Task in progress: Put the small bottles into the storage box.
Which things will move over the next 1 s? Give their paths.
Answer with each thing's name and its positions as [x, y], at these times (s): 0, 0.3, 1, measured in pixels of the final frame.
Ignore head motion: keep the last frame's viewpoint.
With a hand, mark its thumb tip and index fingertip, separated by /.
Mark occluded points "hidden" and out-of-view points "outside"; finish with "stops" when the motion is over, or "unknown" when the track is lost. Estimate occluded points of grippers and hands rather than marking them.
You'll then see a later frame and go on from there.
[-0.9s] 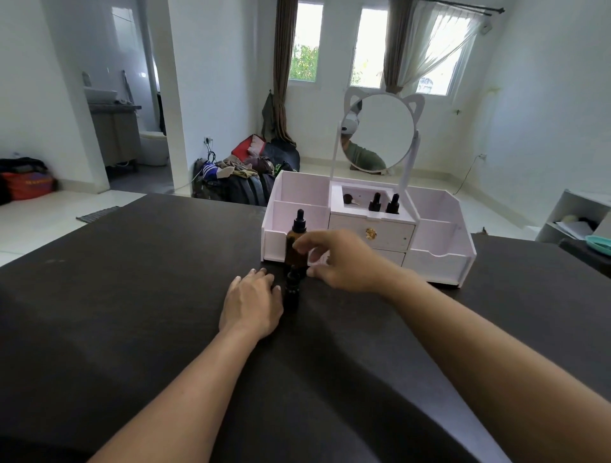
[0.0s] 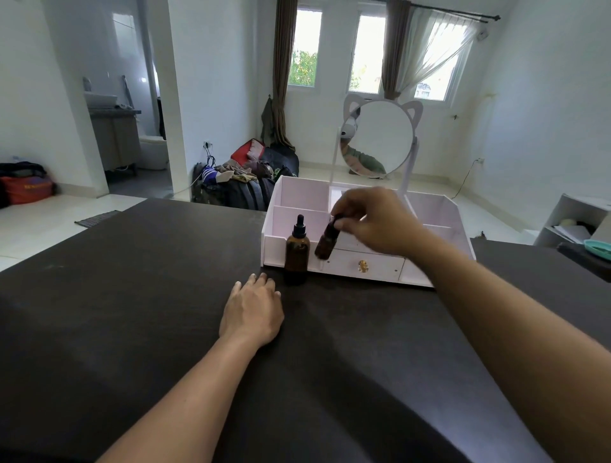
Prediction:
small amber dropper bottle: [327, 242] [356, 193] [352, 208]
right hand: [336, 223]/[331, 217] [365, 174]/[363, 168] [358, 195]/[350, 194]

